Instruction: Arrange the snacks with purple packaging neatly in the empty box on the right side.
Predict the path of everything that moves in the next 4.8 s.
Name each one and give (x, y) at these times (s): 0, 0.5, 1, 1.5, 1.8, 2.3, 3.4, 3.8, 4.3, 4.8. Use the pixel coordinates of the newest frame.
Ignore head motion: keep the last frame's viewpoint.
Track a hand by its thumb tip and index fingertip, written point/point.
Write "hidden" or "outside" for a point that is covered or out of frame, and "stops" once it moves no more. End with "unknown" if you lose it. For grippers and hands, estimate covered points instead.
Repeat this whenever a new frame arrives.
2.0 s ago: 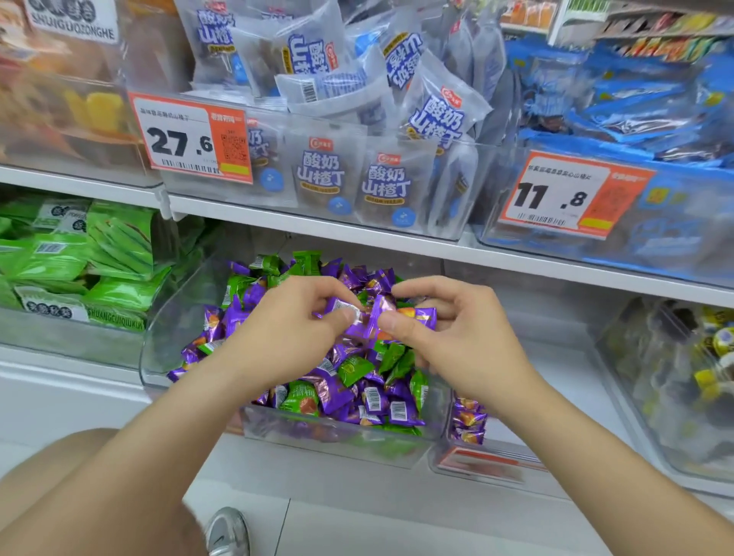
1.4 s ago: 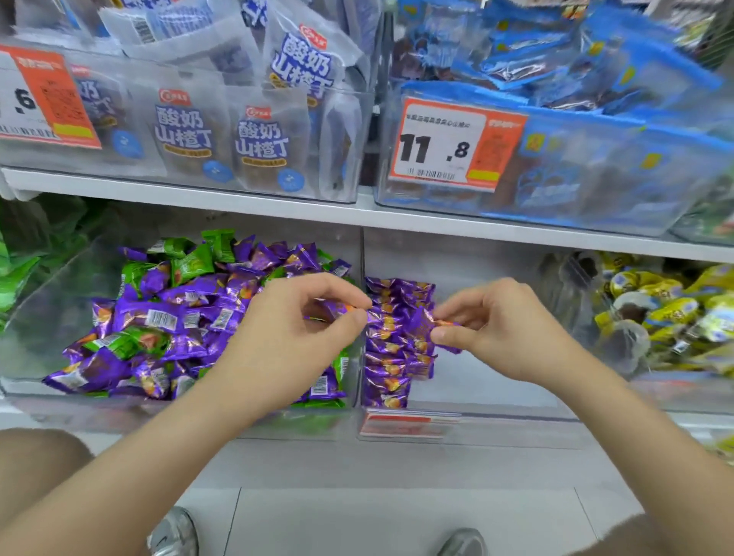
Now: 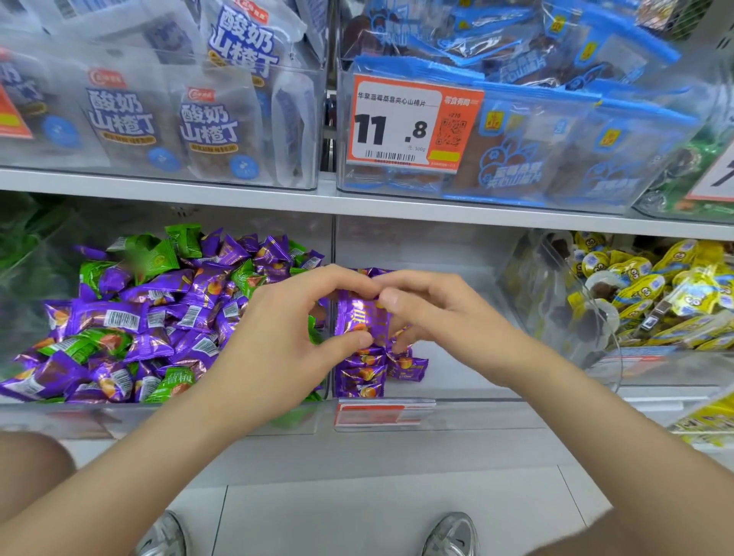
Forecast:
purple snack packet: (361, 318) (415, 373) (405, 377) (407, 378) hidden hidden hidden hidden hidden hidden
purple snack packet: hidden hidden hidden hidden hidden (249, 376) (279, 300) (412, 350) (401, 386) (410, 390)
purple snack packet: hidden hidden hidden hidden hidden hidden (239, 298) (330, 312) (344, 315) (362, 331)
left hand: (372, 338)/(379, 290) (353, 332)/(352, 286) (348, 331)/(358, 308) (333, 310)/(343, 298) (188, 316)/(216, 325) (204, 380)/(220, 340) (263, 288)/(266, 303) (350, 334)/(357, 305) (373, 327)/(362, 310) (391, 327)/(369, 334)
right hand: (380, 299)/(367, 298) (422, 388)/(424, 367) (399, 385)/(405, 367) (402, 338)/(406, 339) (308, 349)/(281, 353) (262, 387)/(265, 354) (290, 303)/(292, 283) (411, 352)/(409, 341) (417, 389)/(410, 379) (403, 334)/(383, 311)

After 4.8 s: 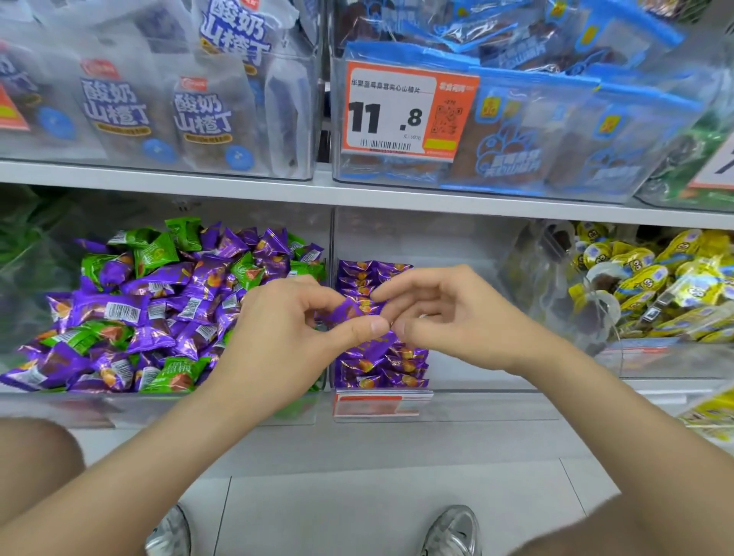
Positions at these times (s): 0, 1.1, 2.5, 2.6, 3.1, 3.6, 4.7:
purple snack packet: (358, 321) (404, 378) stops
left hand: (385, 317)/(365, 324) (353, 337)/(369, 318) (348, 321)/(360, 305) (345, 316)/(359, 303) (190, 334)/(184, 303) (129, 334)/(162, 305) (280, 270)/(270, 239)
right hand: (399, 325)/(380, 302) (443, 378)/(422, 386) (436, 344)/(434, 356) (452, 337)/(448, 347) (280, 319)/(252, 319) (282, 350)/(249, 345) (330, 263)/(337, 257)

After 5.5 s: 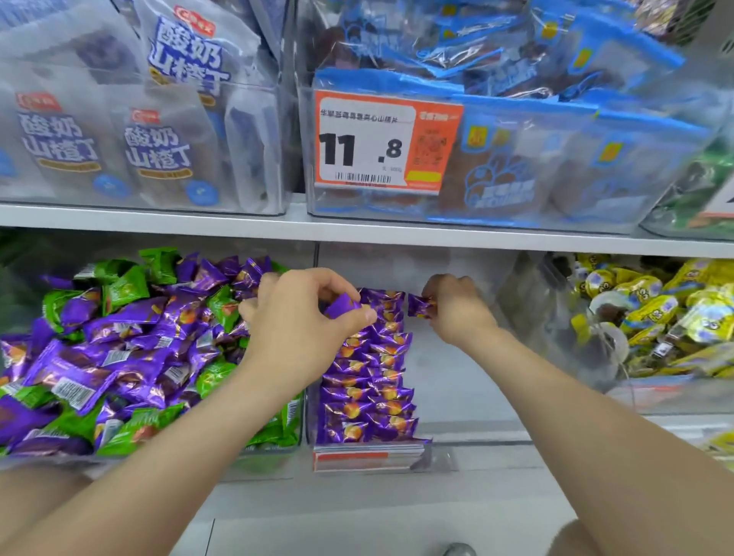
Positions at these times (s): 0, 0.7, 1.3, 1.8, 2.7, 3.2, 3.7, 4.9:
purple snack packet: (342, 306) (341, 305) (404, 298) (425, 310) (417, 315) (393, 320) stops
left hand: (380, 304)/(354, 302) (385, 300)/(368, 295) (350, 299)/(360, 291) (337, 311)/(343, 310) (335, 313)/(343, 318) (314, 301)/(318, 282) (165, 338)/(171, 278) (130, 280)/(148, 286)
right hand: (434, 313)/(426, 299) (423, 276)/(420, 278) (415, 302)/(416, 290) (426, 312)/(420, 305) (428, 309)/(417, 304) (417, 292)/(395, 303) (242, 353)/(234, 352) (191, 310)/(166, 286)

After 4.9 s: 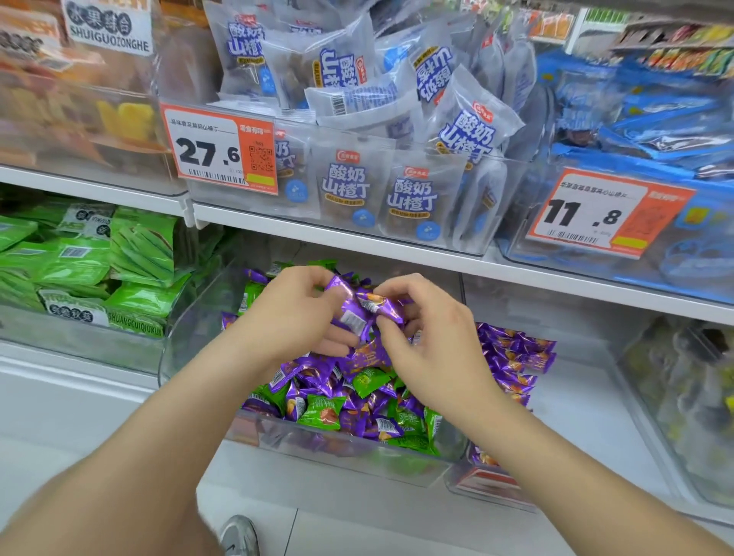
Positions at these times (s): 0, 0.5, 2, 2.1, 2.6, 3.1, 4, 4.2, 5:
purple snack packet: (383, 306) (416, 310) (547, 362) (548, 360) hidden hidden hidden hidden hidden
purple snack packet: (347, 307) (380, 294) (501, 359) (502, 360) (533, 361) (551, 376) hidden hidden hidden
left hand: (341, 288)/(347, 294) (398, 313)/(391, 293) (509, 370)/(521, 349) (511, 373)/(524, 350) (545, 387)/(543, 342) (495, 372)/(505, 351) (392, 341)/(409, 334) (347, 395)/(357, 356) (343, 340)/(339, 316)
right hand: (387, 321)/(377, 299) (411, 324)/(428, 285) (542, 366)/(536, 358) (541, 367)/(540, 354) (544, 367)/(534, 353) (553, 382)/(553, 369) (515, 355)/(490, 346) (431, 383)/(409, 369) (404, 336)/(401, 322)

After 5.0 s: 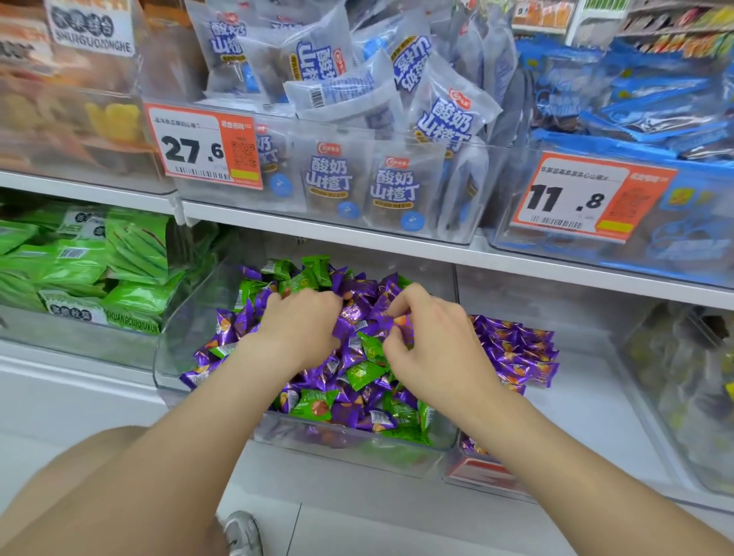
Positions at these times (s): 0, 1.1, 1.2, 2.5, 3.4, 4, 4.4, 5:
purple snack packet: (398, 327) (500, 326) (506, 335) (552, 378) hidden hidden hidden hidden
purple snack packet: (342, 327) (415, 315) (456, 324) (508, 361) (563, 396) (551, 396) stops
left hand: (336, 334)/(332, 310) (449, 321)/(462, 315) (457, 331)/(470, 310) (521, 386)/(527, 347) (491, 378)/(500, 361) (490, 379)/(500, 371) (491, 355)/(502, 349) (322, 381)/(322, 337)
right hand: (394, 327)/(391, 314) (498, 339)/(501, 313) (505, 349)/(513, 327) (544, 387)/(555, 368) (559, 401)/(552, 383) (558, 400)/(554, 384) (575, 375)/(560, 364) (407, 360)/(395, 350)

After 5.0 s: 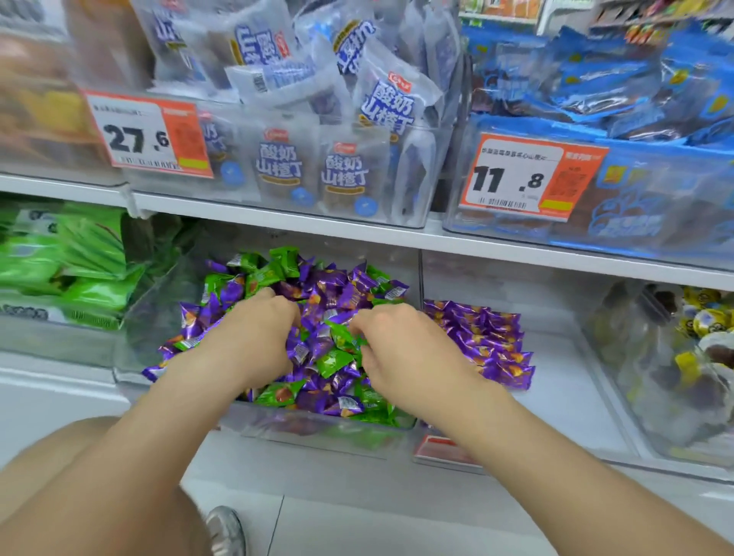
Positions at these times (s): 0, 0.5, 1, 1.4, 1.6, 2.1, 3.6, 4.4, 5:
purple snack packet: hidden (312, 328) (344, 308) (410, 297) (467, 316) (527, 386) (522, 394) hidden hidden
purple snack packet: hidden (284, 332) (300, 312) (369, 311) (407, 324) (459, 343) (528, 373) (520, 394) (511, 395)
left hand: (287, 370)/(288, 327) (299, 380)/(289, 320) (311, 311)/(309, 310) (361, 290)/(373, 295) (420, 334)/(417, 317) (475, 354)/(476, 339) (478, 379)/(493, 362) (455, 372)/(463, 366) (446, 367)/(457, 364)
right hand: (369, 344)/(357, 335) (319, 350)/(306, 330) (344, 324)/(339, 299) (412, 309)/(405, 284) (473, 320)/(461, 316) (524, 396)/(523, 380) (534, 378)/(526, 362) (515, 401)/(510, 378) (525, 386)/(521, 391)

